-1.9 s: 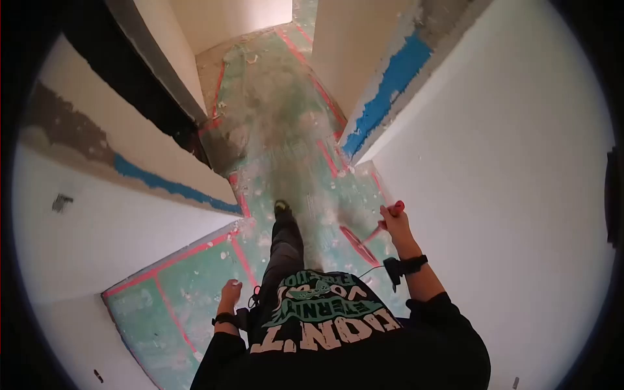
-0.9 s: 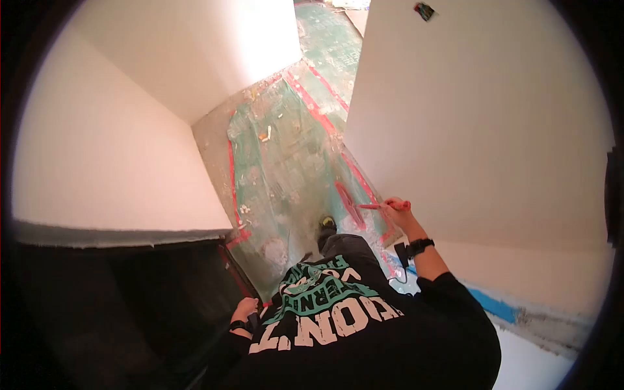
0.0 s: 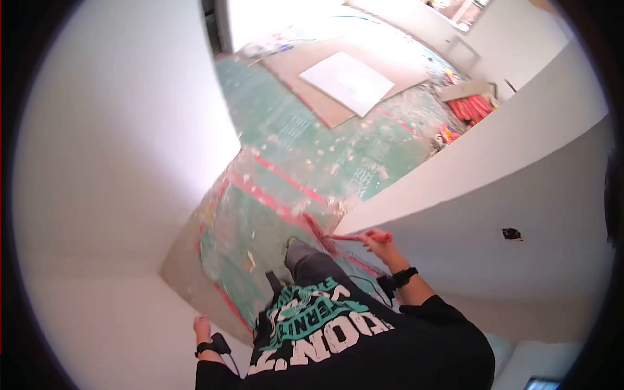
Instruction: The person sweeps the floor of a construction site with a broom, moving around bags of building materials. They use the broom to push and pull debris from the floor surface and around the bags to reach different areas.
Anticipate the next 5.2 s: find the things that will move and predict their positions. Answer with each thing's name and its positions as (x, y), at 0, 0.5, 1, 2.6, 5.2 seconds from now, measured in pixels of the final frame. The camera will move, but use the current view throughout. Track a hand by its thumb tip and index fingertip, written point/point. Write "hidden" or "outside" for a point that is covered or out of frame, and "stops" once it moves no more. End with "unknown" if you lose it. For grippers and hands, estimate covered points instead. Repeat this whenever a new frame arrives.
red long-handled broom: (341, 238) (353, 175) (356, 170) (344, 150) hidden
left hand: (205, 316)/(204, 317) (215, 168)/(213, 171) (264, 120)/(264, 118) (279, 70)/(280, 71) unknown
right hand: (363, 237)/(364, 238) (364, 169)/(365, 172) (379, 176)/(380, 176) (378, 172)/(372, 181) unknown

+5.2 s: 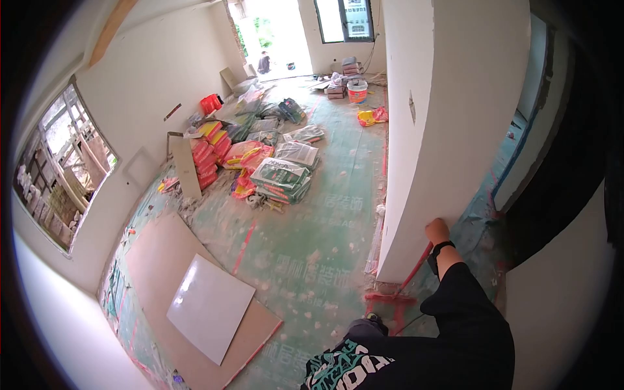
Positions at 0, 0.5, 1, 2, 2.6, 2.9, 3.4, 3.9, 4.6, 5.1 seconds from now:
red long-handled broom: hidden hidden (408, 277) (407, 280) (408, 281) (398, 301) (387, 309) (327, 262) (273, 223) (245, 202)

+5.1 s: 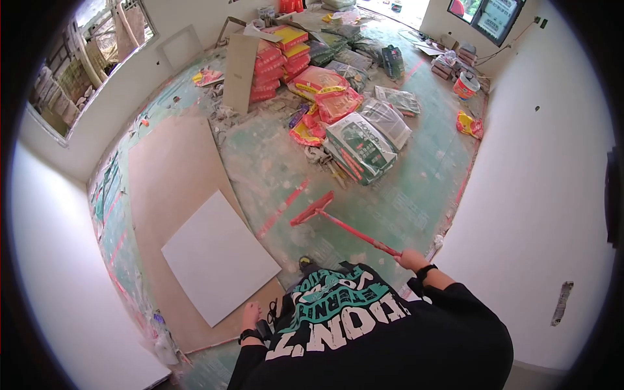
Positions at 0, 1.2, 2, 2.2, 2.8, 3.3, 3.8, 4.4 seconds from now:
red long-handled broom: (349, 229) (372, 183) (404, 192) (422, 226) (426, 254) (442, 211) (469, 198) (486, 169)
left hand: (258, 303)/(260, 306) (278, 232)/(278, 237) (281, 242)/(278, 238) (318, 198)/(313, 203) (329, 182)/(324, 184) (323, 154)/(319, 158) (362, 142)/(357, 144) (441, 136)/(435, 137)
right hand: (394, 258)/(403, 260) (407, 214)/(408, 215) (447, 226)/(448, 227) (453, 269)/(455, 270) (422, 302)/(420, 307) (452, 253)/(454, 261) (461, 230)/(459, 238) (496, 206)/(496, 212)

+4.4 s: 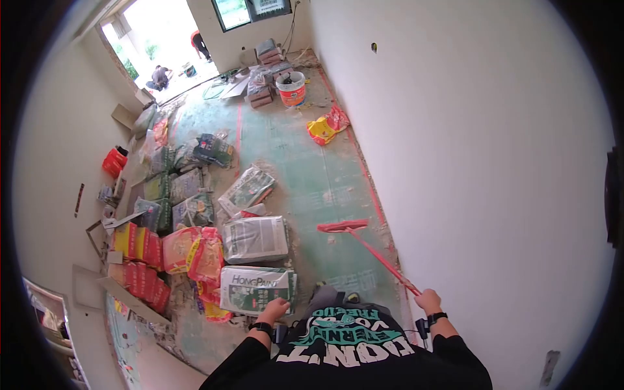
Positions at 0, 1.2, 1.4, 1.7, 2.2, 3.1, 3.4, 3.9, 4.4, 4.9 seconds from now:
red long-handled broom: (374, 253) (293, 111) (294, 106) (285, 122) (289, 153) (265, 188) (278, 169) (272, 187) (279, 171) (278, 178)
left hand: (289, 303)/(285, 303) (308, 110)/(303, 111) (301, 111)/(297, 113) (277, 125)/(276, 123) (277, 166)/(275, 169) (246, 194)/(246, 198) (257, 185)/(259, 188) (263, 190)/(263, 193) (264, 184)/(262, 187) (268, 188)/(266, 190)
right hand: (417, 298)/(424, 297) (307, 117)/(304, 119) (299, 117)/(295, 118) (289, 138)/(289, 140) (294, 164)/(295, 167) (267, 193)/(267, 199) (284, 175)/(284, 181) (272, 192)/(273, 198) (279, 177)/(280, 180) (274, 181)/(276, 182)

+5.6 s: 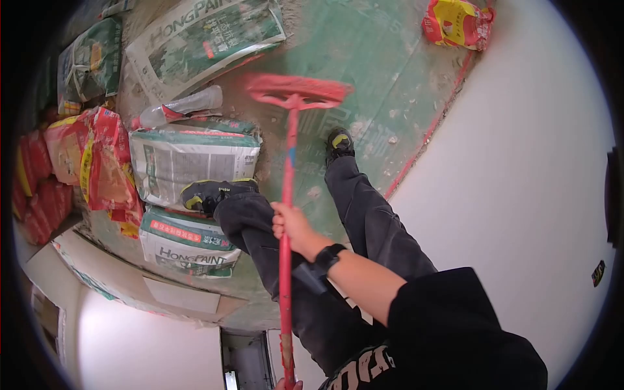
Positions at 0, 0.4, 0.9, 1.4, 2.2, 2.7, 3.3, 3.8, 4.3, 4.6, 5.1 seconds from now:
red long-handled broom: (289, 185) (314, 181) (337, 135) (287, 85) (350, 104) (347, 51) (351, 61) (304, 62) (318, 83) (276, 80) (328, 46)
left hand: (297, 384)/(296, 384) (287, 369)/(288, 371) (298, 351)/(298, 350) (293, 235)/(298, 248) (342, 337)/(346, 344) (375, 219)/(389, 235) (374, 301)/(389, 317) (363, 274)/(366, 284) (351, 224)/(354, 230) (327, 314)/(333, 331) (367, 259)/(365, 272)
right hand: (274, 203)/(280, 212) (301, 192)/(304, 199) (323, 141)/(325, 157) outside/(285, 5) (340, 100)/(336, 123) outside/(326, 3) (326, 14)/(336, 27) (291, 51)/(304, 47) (291, 6)/(303, 6) (277, 85)/(289, 81) (327, 2)/(325, 21)

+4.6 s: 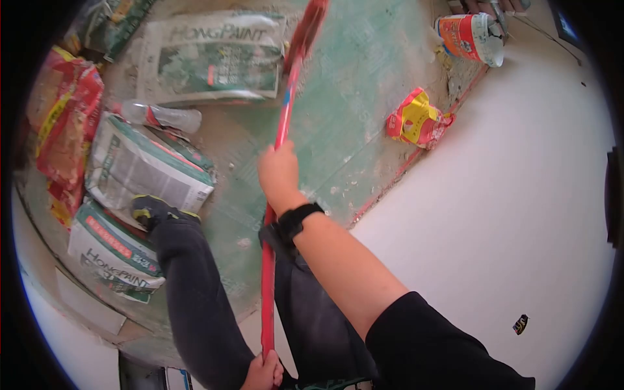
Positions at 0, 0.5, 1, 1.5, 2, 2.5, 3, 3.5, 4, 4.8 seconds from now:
red long-handled broom: (279, 146) (330, 137) (316, 166) (298, 199) (268, 211) (226, 220) (198, 222) (278, 208) (340, 141) (299, 211)
left hand: (273, 350)/(277, 366) (313, 306)/(309, 317) (298, 350)/(295, 355) (264, 387)/outside outside outside outside outside (323, 283)/(318, 286) (271, 377)/(265, 382)
right hand: (273, 148)/(282, 148) (338, 95)/(329, 109) (308, 164)/(300, 175) (287, 202)/(277, 213) (261, 207)/(247, 216) (217, 218)/(204, 225) (179, 226)/(169, 235) (269, 211)/(257, 217) (331, 120)/(346, 104) (279, 227)/(296, 208)

